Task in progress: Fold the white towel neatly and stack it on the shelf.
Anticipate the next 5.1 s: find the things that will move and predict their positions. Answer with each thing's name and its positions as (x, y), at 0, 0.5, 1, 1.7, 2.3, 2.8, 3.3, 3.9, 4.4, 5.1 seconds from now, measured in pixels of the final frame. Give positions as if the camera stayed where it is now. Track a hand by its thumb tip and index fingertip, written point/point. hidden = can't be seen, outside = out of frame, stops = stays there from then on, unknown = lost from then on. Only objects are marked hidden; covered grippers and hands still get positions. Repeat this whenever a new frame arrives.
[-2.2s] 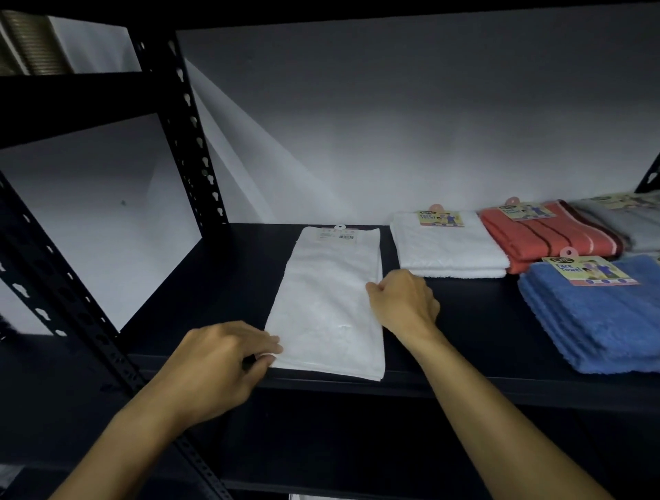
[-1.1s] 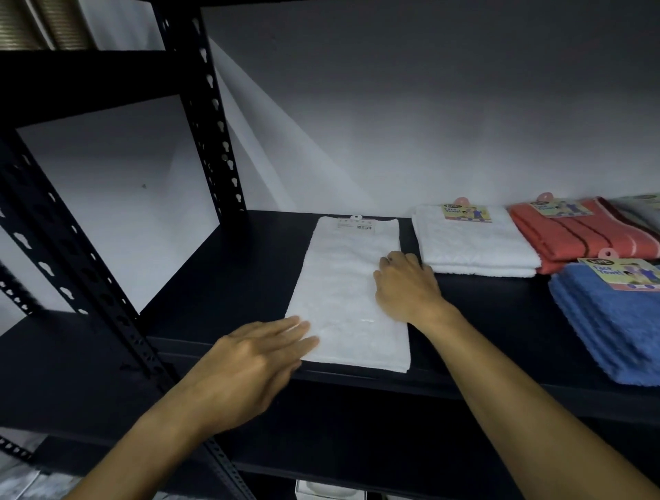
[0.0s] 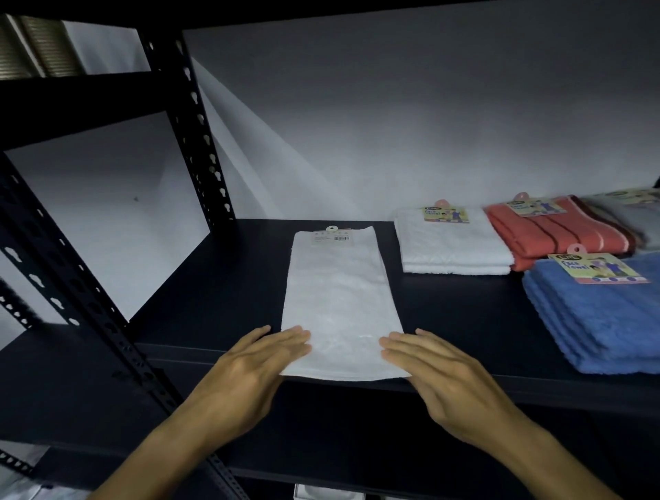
white face towel: (340, 304) (342, 301) (341, 286) (338, 281) (327, 280) (332, 303) (332, 307) (323, 300) (325, 299) (331, 305)
left hand: (266, 377)/(308, 345) (294, 289)/(304, 292) (300, 241)/(292, 255) (306, 240)/(303, 248) (277, 299)/(278, 293) (296, 278)/(302, 258) (311, 283)/(307, 260) (289, 306)/(277, 300) (294, 270)/(303, 251) (303, 339)/(282, 335)
right hand: (410, 365)/(382, 347) (397, 280)/(386, 284) (377, 252)/(380, 244) (374, 249)/(374, 251) (383, 301)/(384, 303) (359, 276)/(342, 258) (339, 279)/(331, 257) (339, 319)/(314, 304) (310, 325)/(304, 312) (358, 352)/(353, 343)

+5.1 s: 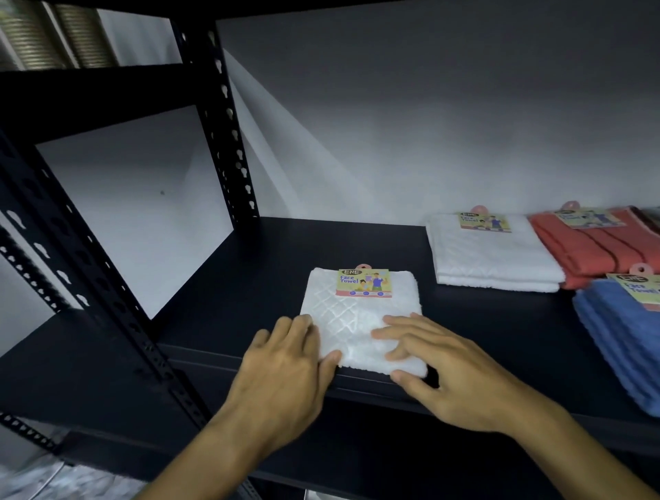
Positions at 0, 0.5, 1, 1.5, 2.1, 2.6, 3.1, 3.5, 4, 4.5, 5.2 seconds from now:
white face towel: (362, 318) (359, 318) (363, 309) (458, 235) (479, 239) (481, 240) (476, 239) (465, 241) (361, 261) (314, 261) (284, 261)
stack of white towels: (493, 252) (493, 252) (493, 252) (493, 252) (493, 252) (493, 252) (505, 268) (488, 274) (362, 302) (301, 304) (293, 305)
left hand: (331, 353)/(307, 345) (333, 295)/(303, 310) (331, 289)/(314, 292) (422, 211)/(399, 183) (454, 219)/(430, 193) (492, 241)/(477, 195) (457, 269)/(483, 236) (439, 270)/(456, 250) (314, 298)/(342, 267) (262, 314)/(280, 264) (280, 306)/(281, 260)
right hand: (391, 371)/(384, 361) (399, 296)/(423, 319) (407, 297)/(417, 305) (513, 207)/(528, 193) (532, 218)/(544, 202) (513, 229)/(511, 204) (526, 276)/(503, 229) (500, 282)/(484, 238) (381, 309)/(370, 263) (302, 294)/(309, 249) (311, 244)/(329, 234)

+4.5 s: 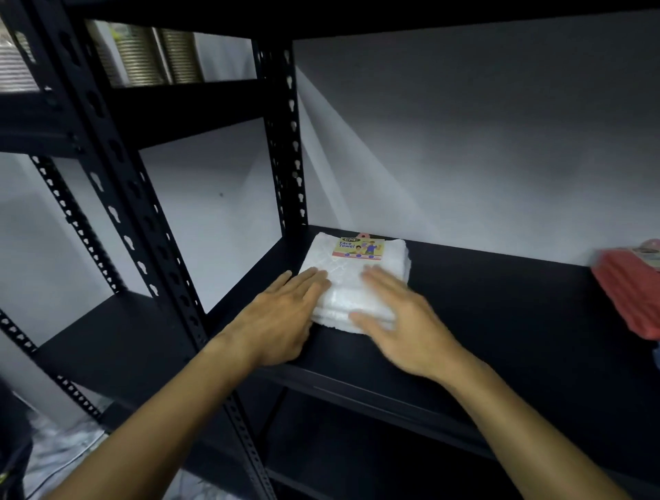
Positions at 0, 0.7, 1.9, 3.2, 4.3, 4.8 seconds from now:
white face towel: (357, 273) (327, 270) (292, 259) (287, 255) stops
stack of white towels: (346, 318) (334, 315) (302, 300) (283, 295) stops
stack of blue towels: (657, 357) hidden hidden outside (466, 318) (446, 307)
left hand: (308, 322)/(330, 276) (325, 316)/(331, 272) (298, 297)/(299, 244) outside (419, 352)/(458, 312) (414, 346)/(434, 292)
right hand: (353, 309)/(362, 265) (360, 258)/(378, 249) (344, 243)/(370, 234) outside (498, 392)/(493, 332) (470, 337)/(484, 284)

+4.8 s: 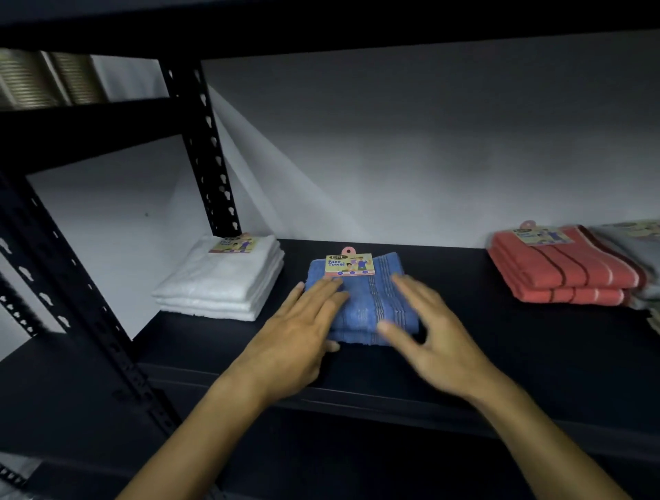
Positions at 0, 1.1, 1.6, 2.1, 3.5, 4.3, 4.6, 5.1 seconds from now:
stack of blue towels: (361, 297) (314, 285) stops
stack of red striped towels: (562, 265) (562, 265) (562, 265) (562, 265) (563, 260) (465, 301) (459, 304) (423, 291)
left hand: (337, 337)/(348, 286) (316, 311)/(318, 267) (312, 313)/(315, 268) (319, 310)/(329, 266) (518, 290)/(542, 271) (411, 350)/(428, 297) (467, 343)/(456, 297) (425, 321)/(425, 279)
right hand: (378, 320)/(389, 273) (346, 266)/(346, 260) (344, 265)/(344, 259) (371, 256)/(390, 247) (579, 305)/(557, 263) (472, 344)/(473, 284) (495, 274)/(484, 278) (458, 273)/(447, 266)

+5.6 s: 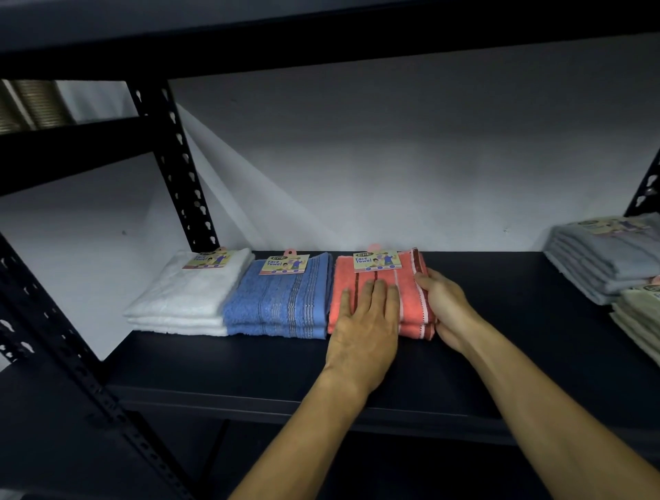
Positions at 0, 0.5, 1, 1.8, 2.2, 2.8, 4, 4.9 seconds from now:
stack of green towels: (640, 322) (640, 322) (640, 322) outside outside (555, 324) (504, 300) (495, 293)
left hand: (382, 320)/(388, 276) (386, 330)/(403, 284) (624, 359)/(625, 301) outside (620, 374)/(647, 356) (482, 381)/(516, 324) (497, 332)/(507, 283) (585, 322)/(573, 266)
right hand: (416, 273)/(407, 268) (429, 258)/(421, 261) outside outside outside/(651, 358) (560, 382)/(546, 317) (533, 279)/(512, 279) (622, 263)/(608, 245)

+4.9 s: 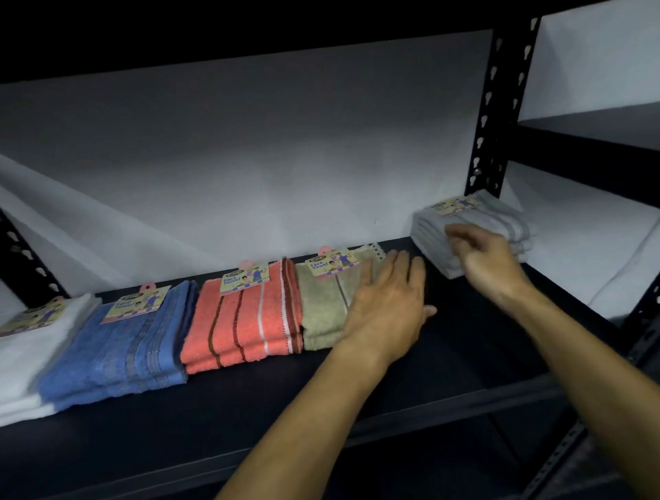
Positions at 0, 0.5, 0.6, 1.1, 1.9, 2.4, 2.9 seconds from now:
stack of green towels: (340, 296) (366, 288) stops
stack of gray towels: (470, 229) (469, 227) (469, 227) (468, 242) (473, 267) (455, 266) (448, 265)
left hand: (429, 303)/(414, 252) (467, 261)/(471, 227) (467, 259)/(471, 231) (469, 276)/(480, 244) (493, 297)/(487, 246) (479, 301)/(463, 246) (474, 303)/(456, 247)
right hand: (452, 242)/(443, 227) (507, 264)/(500, 209) (507, 264)/(497, 216) (515, 286)/(497, 246) (506, 230)/(485, 247) (480, 236)/(462, 251) (473, 238)/(455, 251)

